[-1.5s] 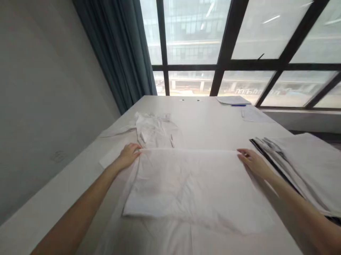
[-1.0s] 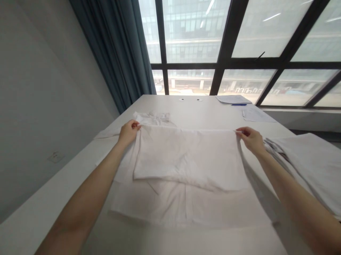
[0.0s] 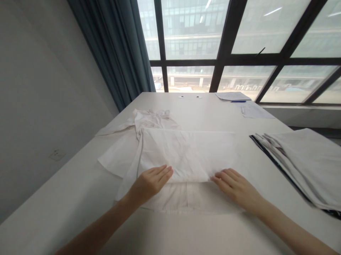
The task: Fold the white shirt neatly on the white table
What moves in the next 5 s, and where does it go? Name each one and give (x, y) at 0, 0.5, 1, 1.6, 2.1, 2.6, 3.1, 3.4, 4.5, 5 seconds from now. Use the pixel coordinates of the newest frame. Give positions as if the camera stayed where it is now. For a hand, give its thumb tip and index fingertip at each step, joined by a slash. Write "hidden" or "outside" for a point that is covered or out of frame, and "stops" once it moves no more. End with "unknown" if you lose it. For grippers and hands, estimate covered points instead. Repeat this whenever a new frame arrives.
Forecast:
left hand: (164, 177)/(173, 172) (140, 164)/(141, 161) unknown
right hand: (219, 183)/(211, 180) (237, 168)/(242, 164) (251, 170)/(251, 165) (221, 197)/(215, 186) (221, 203)/(212, 202) (239, 204)/(231, 207) (233, 211)/(212, 203) (228, 203)/(213, 199) (234, 213)/(218, 210) (237, 169)/(234, 162)

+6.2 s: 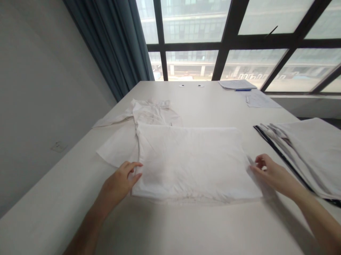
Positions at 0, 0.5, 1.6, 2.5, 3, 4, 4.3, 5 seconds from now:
left hand: (141, 172)/(142, 167) (165, 194)/(179, 191) (183, 136)/(182, 127) (136, 126)/(137, 127) (136, 124)/(139, 126) (142, 124)/(140, 127) (142, 124)/(144, 127) (139, 124)/(141, 126)
right hand: (248, 165)/(254, 164) (216, 192)/(204, 178) (196, 138)/(194, 130) (235, 131)/(240, 120) (234, 129)/(235, 131) (236, 130)/(235, 128) stops

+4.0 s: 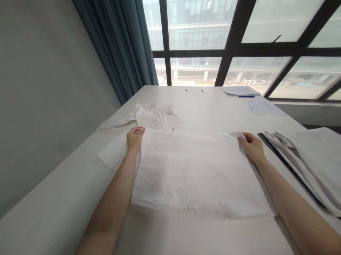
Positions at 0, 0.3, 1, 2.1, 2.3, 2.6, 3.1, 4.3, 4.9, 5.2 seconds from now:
left hand: (144, 129)/(142, 132) (145, 129)/(146, 131) (141, 129)/(143, 131) (143, 130)/(143, 132) (143, 130)/(143, 132) (143, 129)/(143, 132) (145, 131)/(143, 133) (189, 149)/(187, 138) stops
right hand: (240, 138)/(238, 135) (240, 138)/(238, 135) (239, 138)/(239, 134) (239, 138)/(240, 134) (239, 138)/(240, 133) (239, 139)/(238, 136) (239, 140)/(238, 135) (217, 145)/(216, 137) (232, 139)/(236, 134) (207, 143)/(205, 135)

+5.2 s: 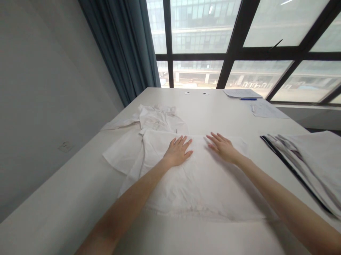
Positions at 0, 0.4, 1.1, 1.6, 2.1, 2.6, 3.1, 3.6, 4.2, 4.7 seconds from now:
left hand: (192, 151)/(191, 140) (193, 150)/(191, 139) (197, 149)/(195, 138) (191, 151)/(190, 140) (170, 146)/(168, 136) (184, 154)/(190, 146) (185, 153)/(190, 146) (186, 184)/(192, 167) (180, 193)/(186, 176) (171, 180)/(179, 171)
right hand: (209, 145)/(207, 137) (200, 149)/(197, 140) (201, 148)/(200, 138) (212, 147)/(212, 138) (224, 147)/(225, 139) (195, 189)/(184, 177) (200, 213)/(185, 204) (212, 187)/(202, 173) (222, 178)/(218, 163) (243, 165)/(245, 156)

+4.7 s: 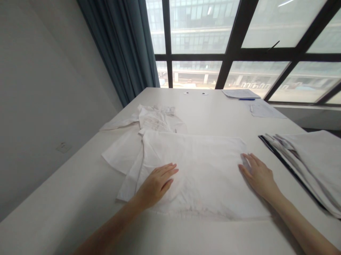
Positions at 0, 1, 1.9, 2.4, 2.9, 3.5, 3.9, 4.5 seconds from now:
white shirt: (197, 174) (197, 173) (221, 176) (232, 176) (227, 176) (195, 173) (191, 172) (192, 174)
left hand: (171, 179)/(179, 171) (164, 170)/(169, 171) (158, 166)/(160, 156) (152, 165)/(153, 154) (166, 158)/(167, 149) (172, 135)/(176, 134) (170, 140)/(172, 138) (169, 143)/(171, 143)

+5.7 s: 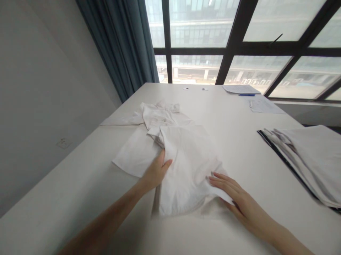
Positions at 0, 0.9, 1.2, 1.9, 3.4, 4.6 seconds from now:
white shirt: (190, 168) (191, 169) (190, 169) (191, 169) (214, 179) (217, 173)
left hand: (172, 159)/(172, 148) (172, 157)/(173, 150) (171, 156)/(174, 150) (162, 165)/(162, 151) (154, 165)/(156, 153) (179, 147)/(185, 141)
right hand: (221, 201)/(209, 182) (225, 217)/(210, 199) (224, 218)/(209, 205) (222, 218)/(207, 210) (228, 164)/(218, 150) (208, 157)/(195, 148)

